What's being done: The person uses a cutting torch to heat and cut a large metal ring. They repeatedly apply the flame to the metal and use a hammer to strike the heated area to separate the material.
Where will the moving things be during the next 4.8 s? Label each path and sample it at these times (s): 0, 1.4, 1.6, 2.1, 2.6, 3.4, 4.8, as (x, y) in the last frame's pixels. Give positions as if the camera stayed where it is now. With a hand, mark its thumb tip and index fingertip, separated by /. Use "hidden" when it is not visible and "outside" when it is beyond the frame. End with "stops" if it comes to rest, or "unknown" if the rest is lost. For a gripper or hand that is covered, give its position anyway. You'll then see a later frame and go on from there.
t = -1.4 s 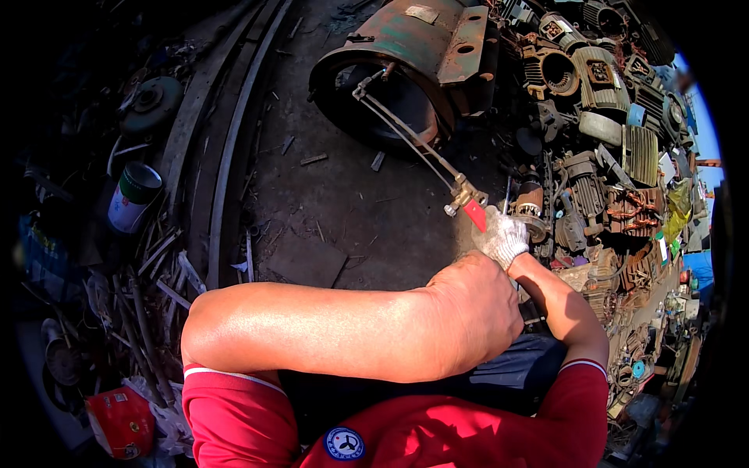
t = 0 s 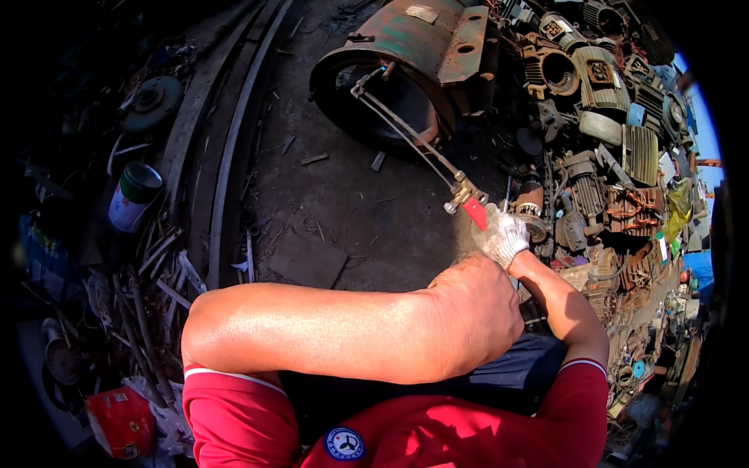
blue twin gas hose: hidden hidden hidden hidden hidden (460, 338) (503, 312)

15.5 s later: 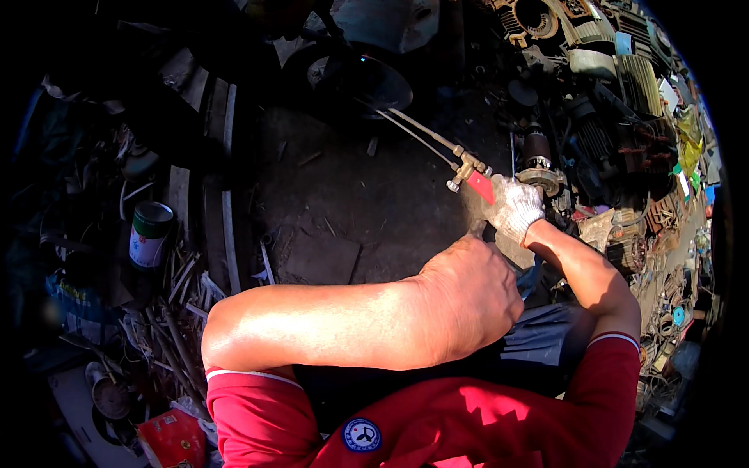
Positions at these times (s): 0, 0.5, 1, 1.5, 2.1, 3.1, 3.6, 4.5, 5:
red-handled cutting torch: (455, 158) (455, 159) (455, 159) (453, 161) (453, 162) (441, 162) (446, 156) (443, 157) (438, 155)
blue twin gas hose: (530, 278) (529, 279) (527, 279) (525, 279) (518, 289) (519, 282) (529, 275) (521, 279) (499, 298)
left hand: (477, 316)/(482, 295) (475, 315)/(482, 296) (475, 313)/(478, 293) (474, 307)/(476, 293) (469, 307)/(465, 288) (475, 302)/(474, 283) (479, 313)/(483, 294) (473, 309)/(475, 291) (475, 302)/(474, 291)

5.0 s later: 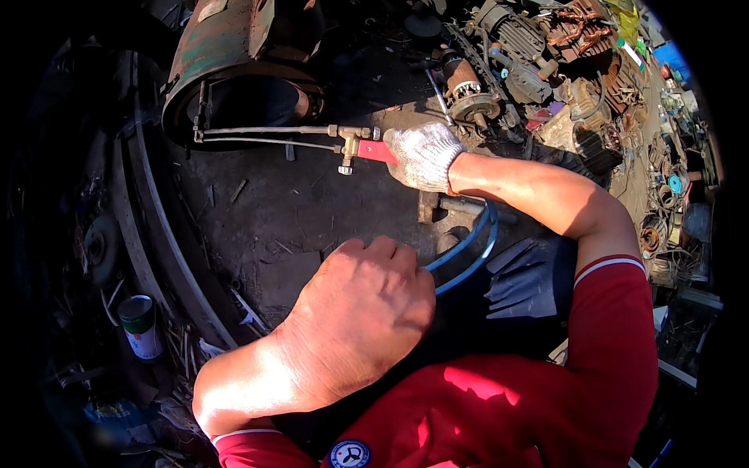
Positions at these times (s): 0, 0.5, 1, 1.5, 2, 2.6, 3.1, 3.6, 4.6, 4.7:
blue twin gas hose: (465, 260) (470, 259) (467, 262) (479, 242) (487, 220) (488, 212) (487, 215) (487, 217) (471, 250) (472, 250)
left hand: (403, 307)/(395, 298) (396, 314)/(393, 297) (401, 307)/(396, 295) (404, 307)/(399, 287) (416, 311)/(414, 285) (415, 307)/(415, 289) (418, 307)/(416, 288) (414, 310)/(413, 289) (404, 315)/(396, 296) (404, 315)/(396, 296)

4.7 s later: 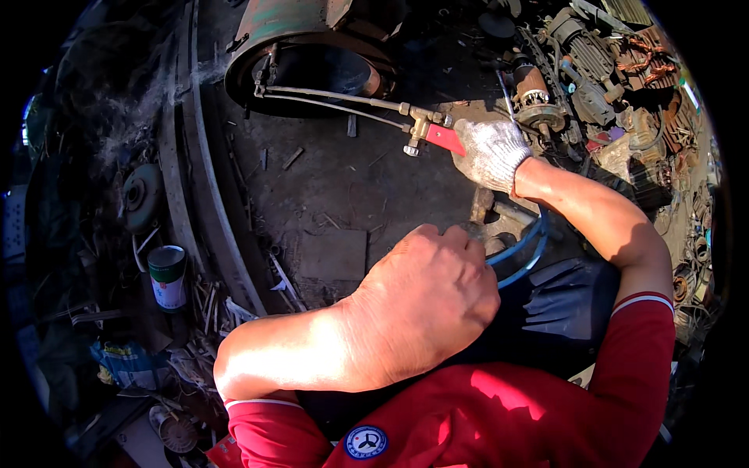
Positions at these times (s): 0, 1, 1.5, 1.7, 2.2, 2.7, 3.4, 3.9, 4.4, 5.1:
red-handled cutting torch: (405, 118) (410, 117) (411, 116) (409, 127) outside outside (274, 208) (304, 137) (312, 117) (322, 141)
blue twin gas hose: (522, 257) (532, 245) (533, 243) (515, 277) (398, 311) (221, 264) (231, 361) (242, 310) (244, 310) (243, 316)
left hand: (457, 309)/(453, 288) (454, 310)/(456, 286) (460, 305)/(457, 284) (445, 297)/(442, 289) (442, 260)/(416, 192) (258, 265)/(244, 262) (246, 375)/(224, 343) (314, 245)/(307, 237) (327, 203)/(319, 213) (327, 214)/(316, 222)
right hand: (461, 151)/(468, 140) (462, 149)/(470, 138) (461, 149)/(469, 139) (459, 161)/(467, 148) (382, 63)/(397, 54) outside (255, 250)/(258, 255) (291, 176)/(298, 181) (297, 163)/(313, 166) (526, 232)/(525, 212)

